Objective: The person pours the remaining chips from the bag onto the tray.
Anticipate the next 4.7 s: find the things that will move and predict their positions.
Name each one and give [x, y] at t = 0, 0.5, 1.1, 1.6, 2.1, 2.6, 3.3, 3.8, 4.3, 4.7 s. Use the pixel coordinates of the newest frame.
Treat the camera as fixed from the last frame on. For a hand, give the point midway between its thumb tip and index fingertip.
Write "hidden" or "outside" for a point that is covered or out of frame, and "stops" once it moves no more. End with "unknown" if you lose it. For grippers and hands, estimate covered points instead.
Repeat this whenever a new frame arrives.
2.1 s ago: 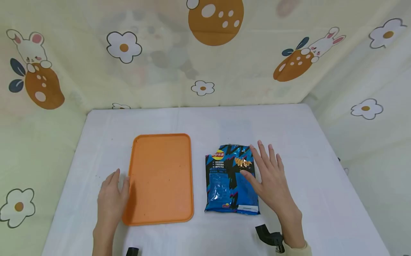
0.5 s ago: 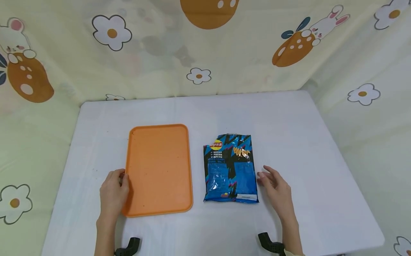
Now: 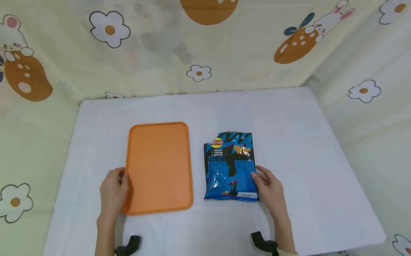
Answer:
blue chip bag: [231, 166] [229, 167] [229, 166] [229, 164] [226, 156] [219, 149] [204, 141] [198, 142] [194, 139] [189, 142]
right hand: [260, 167] [257, 169] [255, 169] [254, 168] [253, 164] [246, 160] [233, 150] [225, 146] [219, 142] [213, 145]

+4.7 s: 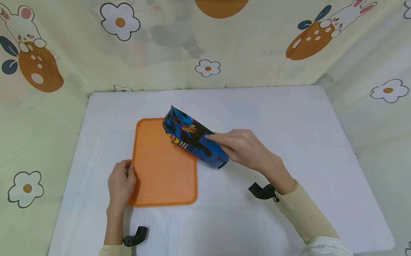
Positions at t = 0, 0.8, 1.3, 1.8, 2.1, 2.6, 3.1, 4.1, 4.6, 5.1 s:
blue chip bag: [194, 138] [193, 137] [191, 141] [188, 142] [185, 143] [181, 143] [184, 143] stops
right hand: [219, 142] [218, 138] [214, 138] [211, 138] [207, 139] stops

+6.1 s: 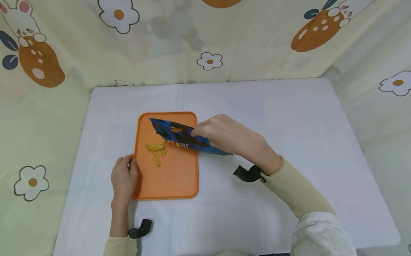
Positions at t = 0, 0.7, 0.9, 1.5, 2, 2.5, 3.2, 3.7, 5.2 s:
blue chip bag: [187, 137] [188, 141] [188, 139] [189, 138] [188, 135] [187, 138] [186, 135] [187, 137] [242, 124]
right hand: [207, 135] [208, 136] [208, 135] [208, 134] [208, 134] [207, 133] [207, 132] [207, 132] [258, 124]

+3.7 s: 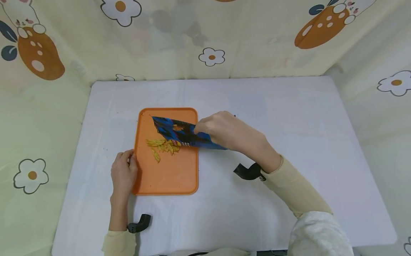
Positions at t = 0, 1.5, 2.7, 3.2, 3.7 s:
blue chip bag: [188, 133] [244, 121] [244, 121] [236, 140] [235, 140]
right hand: [209, 129] [260, 121] [245, 141] [218, 148] [215, 146]

